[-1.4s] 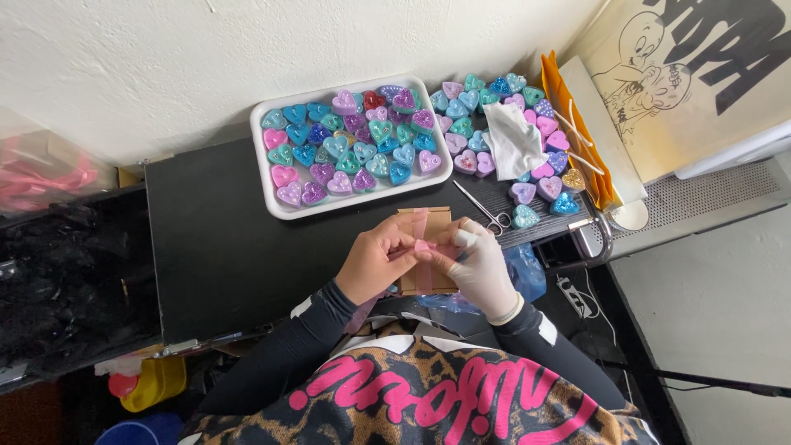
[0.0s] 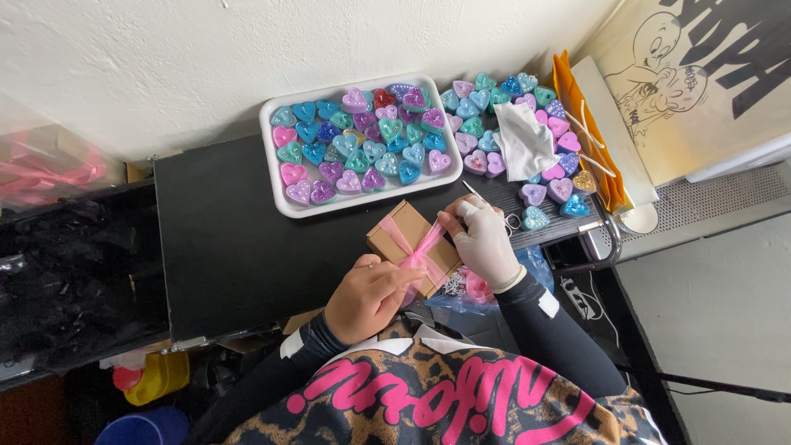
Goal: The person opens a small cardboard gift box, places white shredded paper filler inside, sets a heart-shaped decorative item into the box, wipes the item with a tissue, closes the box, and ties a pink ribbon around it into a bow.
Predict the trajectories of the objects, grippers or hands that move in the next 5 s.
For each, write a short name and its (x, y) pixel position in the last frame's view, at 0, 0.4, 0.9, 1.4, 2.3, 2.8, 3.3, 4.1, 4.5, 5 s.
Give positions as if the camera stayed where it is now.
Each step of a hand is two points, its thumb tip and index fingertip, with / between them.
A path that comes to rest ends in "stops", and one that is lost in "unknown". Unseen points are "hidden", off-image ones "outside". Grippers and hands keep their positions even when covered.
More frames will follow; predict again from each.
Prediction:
pink ribbon: (417, 256) (419, 254) (428, 248) stops
left hand: (406, 285)/(420, 271) (402, 287)/(415, 272) (390, 299)/(398, 258) (397, 278)/(394, 241) (398, 286)/(395, 250) (406, 297)/(404, 253) (407, 293)/(405, 251) (408, 301)/(404, 255) (408, 299)/(399, 250) (396, 272)/(395, 200)
right hand: (441, 217)/(448, 221) (444, 217)/(449, 221) (456, 207)/(459, 208) (441, 240)/(448, 218) (442, 235)/(451, 217) (443, 202)/(444, 210) (446, 194)/(443, 206) (436, 200)/(438, 211) (446, 205)/(446, 177) (425, 290)/(483, 225)

